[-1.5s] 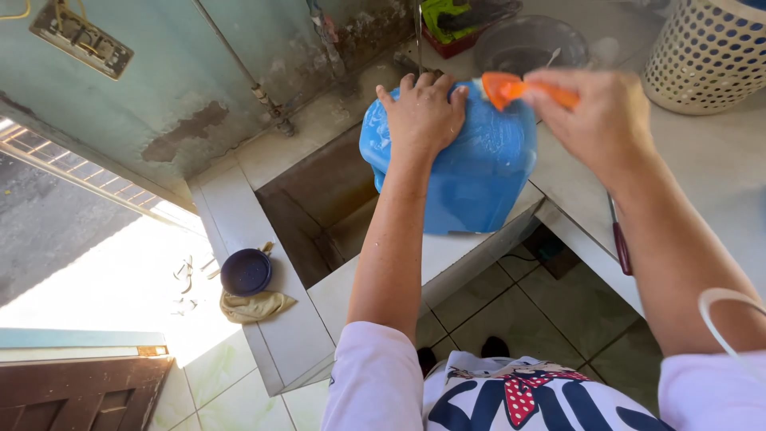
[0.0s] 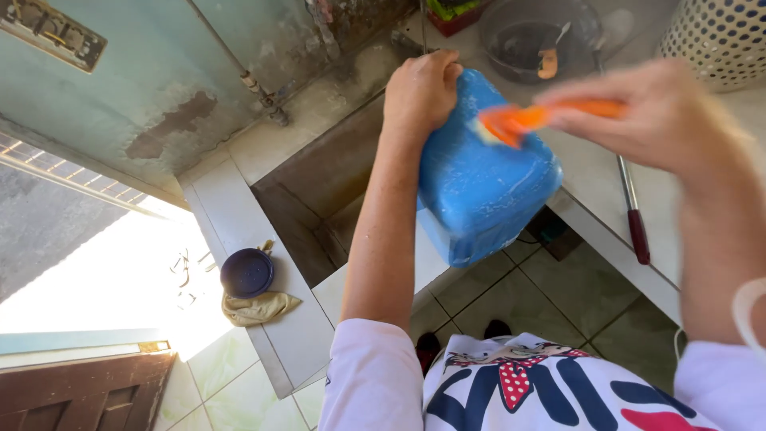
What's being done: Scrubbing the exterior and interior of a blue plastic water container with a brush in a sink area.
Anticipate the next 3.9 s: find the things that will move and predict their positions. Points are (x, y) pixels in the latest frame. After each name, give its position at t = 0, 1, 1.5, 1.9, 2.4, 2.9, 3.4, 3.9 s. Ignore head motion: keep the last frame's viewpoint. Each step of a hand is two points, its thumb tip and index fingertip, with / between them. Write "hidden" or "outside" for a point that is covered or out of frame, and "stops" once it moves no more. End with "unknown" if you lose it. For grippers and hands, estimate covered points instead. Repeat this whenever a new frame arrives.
blue plastic water container: (485, 168) (473, 167) (432, 175) (432, 182) (429, 175) (428, 168) (437, 172) (437, 177)
small orange scrub brush: (536, 117) (534, 183) (533, 163) (413, 244) (514, 197) (509, 173) (475, 216) (439, 251)
left hand: (457, 69)/(456, 57) (458, 72)/(458, 71) (404, 101)/(386, 81) (372, 210)/(343, 190) (376, 198)/(375, 171) (401, 173)/(396, 153) (413, 166)/(403, 147) (408, 163)/(403, 141)
right hand: (556, 126)/(552, 102) (548, 187)/(537, 161) (572, 169)/(568, 151) (423, 250)/(420, 233) (525, 194)/(527, 187) (513, 180)/(517, 167) (477, 236)/(479, 239) (456, 259)/(463, 260)

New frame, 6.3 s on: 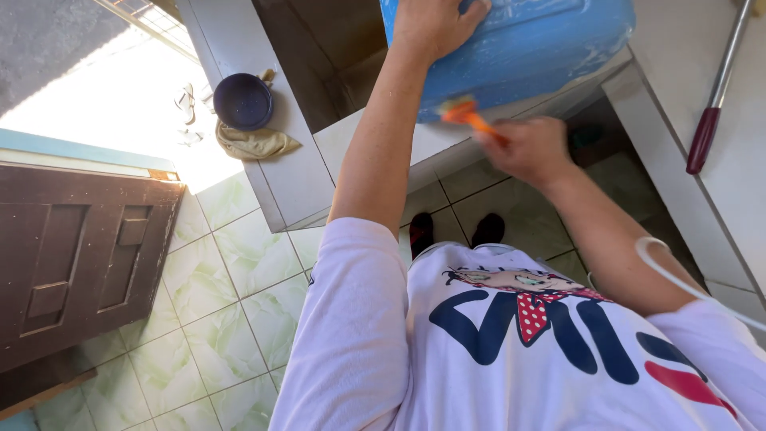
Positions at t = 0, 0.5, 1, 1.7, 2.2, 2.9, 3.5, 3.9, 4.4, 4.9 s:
blue plastic water container: hidden hidden (512, 36) (515, 35) (514, 24) (515, 17) (520, 18) (516, 28) (510, 29) (509, 29)
small orange scrub brush: (474, 121) (471, 129) (524, 106) (472, 114) (532, 97) (661, 91) (580, 106) (583, 114) (590, 107) (602, 114)
right hand: (479, 137)/(491, 138) (477, 145)/(497, 153) (523, 112)/(543, 132) (481, 123)/(502, 135) (551, 102)/(555, 120) (673, 99)/(653, 131) (583, 109)/(562, 141) (575, 123)/(579, 138) (583, 121)/(593, 135) (596, 127)/(607, 144)

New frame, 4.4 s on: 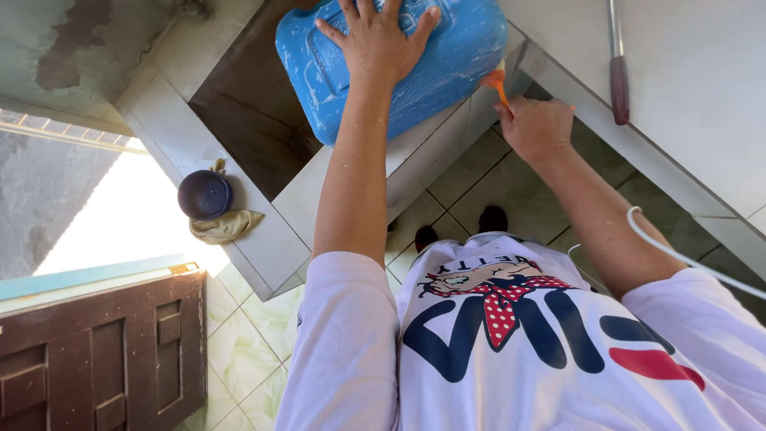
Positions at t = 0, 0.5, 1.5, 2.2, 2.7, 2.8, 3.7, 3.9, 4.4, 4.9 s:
blue plastic water container: (393, 57) (390, 59) (386, 56) (382, 55) (402, 14) (408, 3) outside outside outside (432, 8)
small orange scrub brush: (500, 91) (515, 92) (500, 93) (532, 58) outside outside outside outside outside outside
left hand: (435, 20)/outside (432, 24)/outside (429, 21)/outside (411, 50)/outside (471, 16)/outside outside outside outside outside outside
right hand: (498, 106)/(515, 113) (514, 106)/(532, 116) (500, 101)/(513, 109) (529, 67)/(546, 71) outside outside outside outside outside outside

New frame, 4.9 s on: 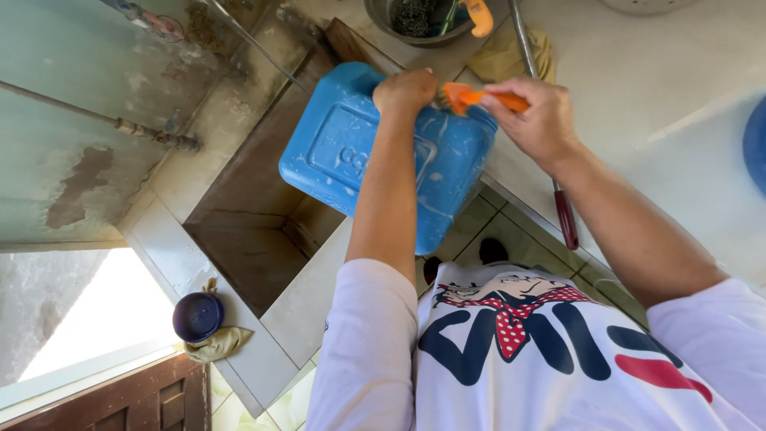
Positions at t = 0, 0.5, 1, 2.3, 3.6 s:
blue plastic water container: (389, 156) (352, 201) (220, 313) (188, 353) hidden
small orange scrub brush: (476, 98) (429, 153) (297, 237) (283, 324) (329, 333)
left hand: (430, 76)/(426, 84) (373, 138)/(367, 134) (192, 311)/(118, 325) (177, 367)/(190, 348) unknown
right hand: (489, 98)/(494, 85) (449, 147)/(442, 151) (323, 234)/(312, 224) (306, 323)/(295, 312) (348, 323)/(344, 316)

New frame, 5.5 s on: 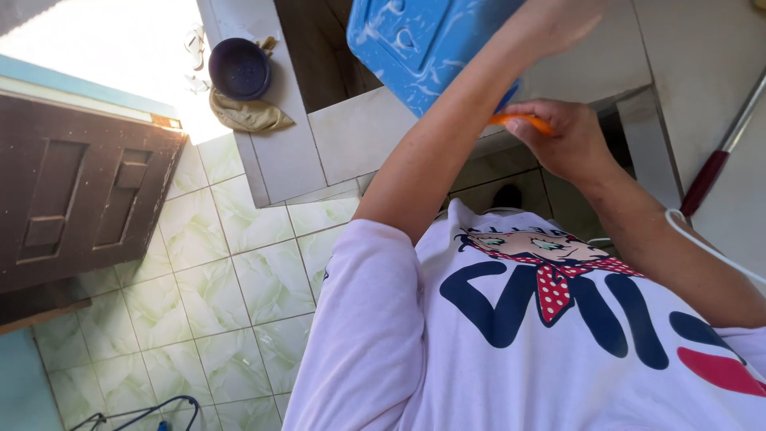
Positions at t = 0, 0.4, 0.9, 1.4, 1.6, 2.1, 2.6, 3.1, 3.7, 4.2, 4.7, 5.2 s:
blue plastic water container: (431, 42) (460, 36) outside outside outside outside outside outside outside outside outside outside
small orange scrub brush: (517, 120) (545, 130) (698, 53) outside outside outside outside outside hidden hidden hidden hidden
long metal brush with maroon grip: (733, 134) (733, 134) (733, 134) (733, 134) outside outside outside outside (368, 365) (336, 311) (221, 247) hidden
left hand: (611, 16)/(602, 18) (630, 32)/(618, 41) outside/(603, 5) outside outside outside outside outside outside outside outside outside
right hand: (510, 125)/(508, 110) (529, 130)/(542, 117) (698, 73)/(703, 59) outside outside outside outside (616, 74)/(611, 70) (423, 187)/(439, 153) (432, 337)/(576, 426) (463, 152)/(556, 142) outside/(672, 208)

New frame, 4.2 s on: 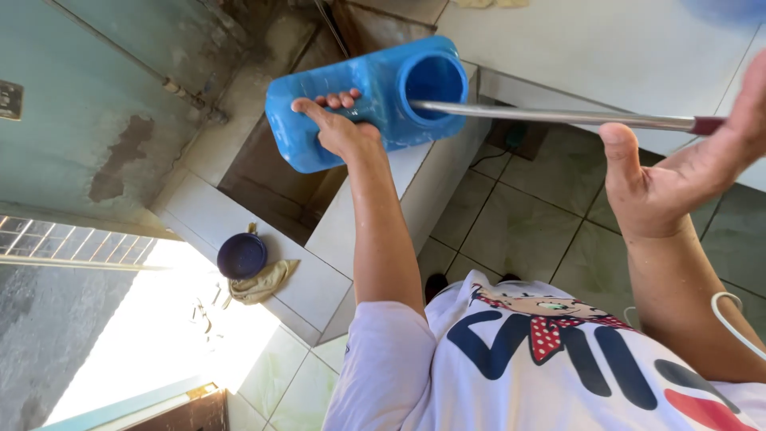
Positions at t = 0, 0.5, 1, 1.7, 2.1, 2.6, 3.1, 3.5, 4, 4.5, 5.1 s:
blue plastic water container: (366, 103) (359, 98) (383, 36) outside (354, 28) (341, 63) (349, 50) (401, 42) (423, 45) (441, 48) outside
long metal brush with maroon grip: (539, 115) (501, 54) (521, 16) outside (278, 29) (324, 92) (390, 139) (424, 168) (379, 114) (350, 57) (324, 10)
left hand: (286, 102)/(322, 98) (280, 105)/(314, 98) (291, 24)/(330, 20) outside (270, 13)/(300, 30) (268, 86)/(291, 92) (280, 6)/(311, 26) outside unknown
right hand: (600, 133)/(731, 66) (502, 88)/(543, 48) outside outside (411, 120)/(435, 149) (387, 133)/(395, 166) (402, 261)/(430, 271) (391, 295)/(435, 300) (371, 233)/(398, 240) (376, 125)/(401, 147) (354, 66)/(380, 91)

